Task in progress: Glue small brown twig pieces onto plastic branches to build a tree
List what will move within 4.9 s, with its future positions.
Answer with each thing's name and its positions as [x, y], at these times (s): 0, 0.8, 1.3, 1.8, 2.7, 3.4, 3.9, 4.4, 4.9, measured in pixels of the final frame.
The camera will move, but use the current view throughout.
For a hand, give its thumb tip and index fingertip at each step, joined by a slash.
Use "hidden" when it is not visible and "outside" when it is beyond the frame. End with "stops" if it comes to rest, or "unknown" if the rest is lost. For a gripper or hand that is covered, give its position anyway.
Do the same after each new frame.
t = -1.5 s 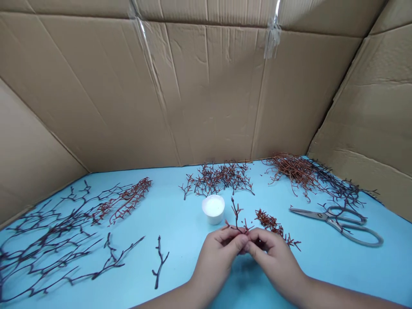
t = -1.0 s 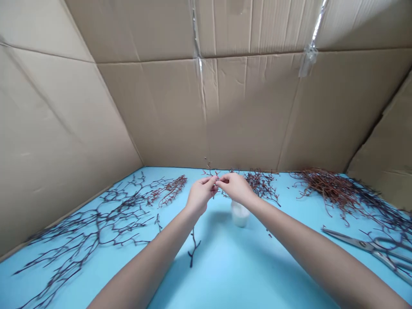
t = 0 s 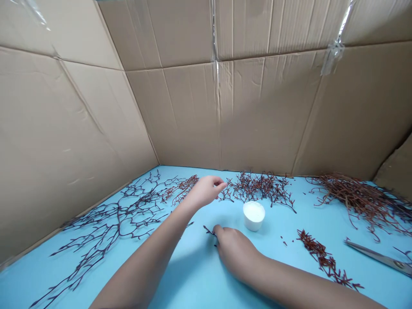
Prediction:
small dark forked plastic branch: [212, 234] [265, 209] [275, 197] [270, 198] [254, 201] [254, 206] [255, 201] [257, 205] [273, 243]
right hand: [225, 245]/[217, 243] [272, 211]/[261, 206] [275, 201]/[268, 196] [275, 200]/[267, 196] [274, 202]/[265, 202] [269, 208]/[266, 212] [271, 203]/[264, 204] [261, 207]/[265, 207] [283, 252]/[291, 259]

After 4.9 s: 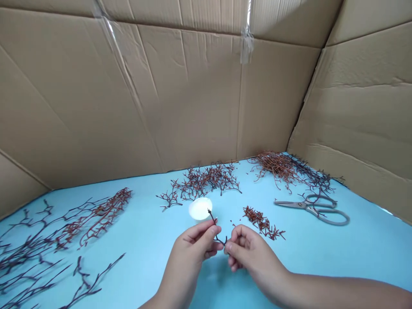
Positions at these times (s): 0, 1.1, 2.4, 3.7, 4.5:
small dark forked plastic branch: [218, 235] [224, 243] [223, 243] [220, 244] [202, 218]
small brown twig piece: hidden hidden [227, 224] [226, 227] [193, 200]
left hand: [218, 225]/[217, 223] [224, 230]/[224, 237] [226, 231]/[225, 237] [221, 231]/[224, 239] [194, 209]/[201, 210]
right hand: [226, 241]/[234, 244] [249, 201]/[246, 205] [228, 222]/[228, 228] [235, 226]/[231, 229] [226, 234]/[221, 230]

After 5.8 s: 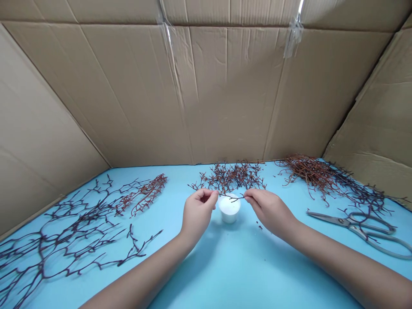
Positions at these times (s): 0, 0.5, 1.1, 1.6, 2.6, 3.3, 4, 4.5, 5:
small dark forked plastic branch: [231, 198] [228, 201] [226, 203] [229, 199] [249, 234] [252, 236] [253, 238] [254, 242] [254, 243]
small brown twig piece: hidden hidden hidden hidden hidden hidden [268, 214] [260, 228] [260, 230]
left hand: [219, 191]/[217, 200] [217, 194]/[216, 203] [216, 196]/[215, 205] [216, 192]/[215, 200] [252, 227]/[251, 227] [254, 229]/[252, 234] [255, 231]/[255, 239] [255, 234]/[255, 246] [256, 235]/[255, 248]
right hand: [249, 199]/[244, 199] [241, 200]/[238, 202] [236, 203]/[233, 205] [241, 192]/[240, 200] [249, 249]/[249, 252] [282, 210]/[280, 212] [275, 214]/[272, 218] [267, 228]/[265, 234] [266, 229]/[264, 236]

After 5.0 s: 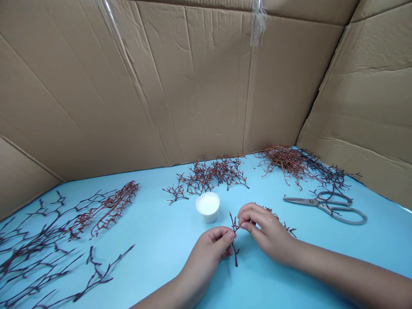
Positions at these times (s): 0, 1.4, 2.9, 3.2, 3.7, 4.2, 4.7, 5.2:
small dark forked plastic branch: [233, 239] [234, 242] [219, 213] [207, 199] [198, 200] [214, 190] [200, 213] [214, 221]
left hand: [235, 232]/[234, 245] [236, 234]/[235, 246] [200, 205]/[204, 212] [193, 201]/[195, 202] [189, 196]/[190, 198] [173, 198]/[180, 194] [212, 219]/[214, 218] [224, 226]/[224, 236]
right hand: [244, 224]/[242, 232] [243, 227]/[243, 235] [234, 218]/[230, 216] [223, 197]/[217, 199] [209, 199]/[206, 203] [220, 188]/[217, 194] [213, 224]/[215, 243] [255, 198]/[252, 200]

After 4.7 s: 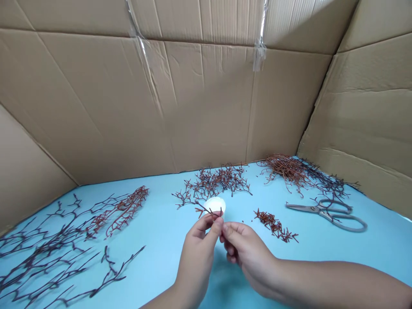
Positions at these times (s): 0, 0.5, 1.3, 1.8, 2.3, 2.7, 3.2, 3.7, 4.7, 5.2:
small dark forked plastic branch: [211, 213] [222, 221] [225, 222] [227, 225] [227, 225] [226, 225] [226, 225] [226, 225] [219, 204] [213, 205]
small brown twig piece: hidden hidden [252, 200] [237, 218] [236, 220] [236, 220] [236, 220] [236, 221] hidden hidden
left hand: [221, 219]/[223, 219] [232, 226]/[232, 236] [232, 225]/[230, 240] [234, 228]/[232, 242] [234, 229]/[231, 241] [233, 229]/[230, 242] [234, 229]/[231, 241] [234, 228]/[231, 241] [194, 206]/[193, 199] [198, 195]/[199, 206]
right hand: [223, 223]/[224, 241] [259, 203]/[256, 205] [256, 199]/[254, 204] [245, 215]/[241, 223] [246, 216]/[240, 225] [247, 217]/[239, 226] [247, 216]/[240, 226] [243, 219]/[238, 227] [231, 214]/[229, 218] [226, 212]/[223, 216]

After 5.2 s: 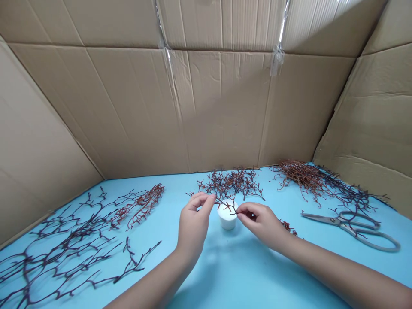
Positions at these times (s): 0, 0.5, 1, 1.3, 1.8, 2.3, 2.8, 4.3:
small dark forked plastic branch: [228, 207] [219, 205] [216, 209] [218, 203] [233, 203] [237, 214] [254, 231] [250, 227]
left hand: [215, 195]/[214, 206] [209, 198]/[208, 205] [208, 197]/[206, 206] [207, 195]/[207, 201] [230, 211]/[232, 208] [247, 227]/[249, 235] [262, 246]/[259, 256] [256, 239]/[253, 250]
right hand: [240, 215]/[237, 219] [235, 209]/[232, 213] [232, 212]/[229, 215] [233, 206]/[229, 210] [237, 206]/[235, 217] [255, 225]/[255, 236] [274, 216]/[270, 216] [277, 209]/[274, 213]

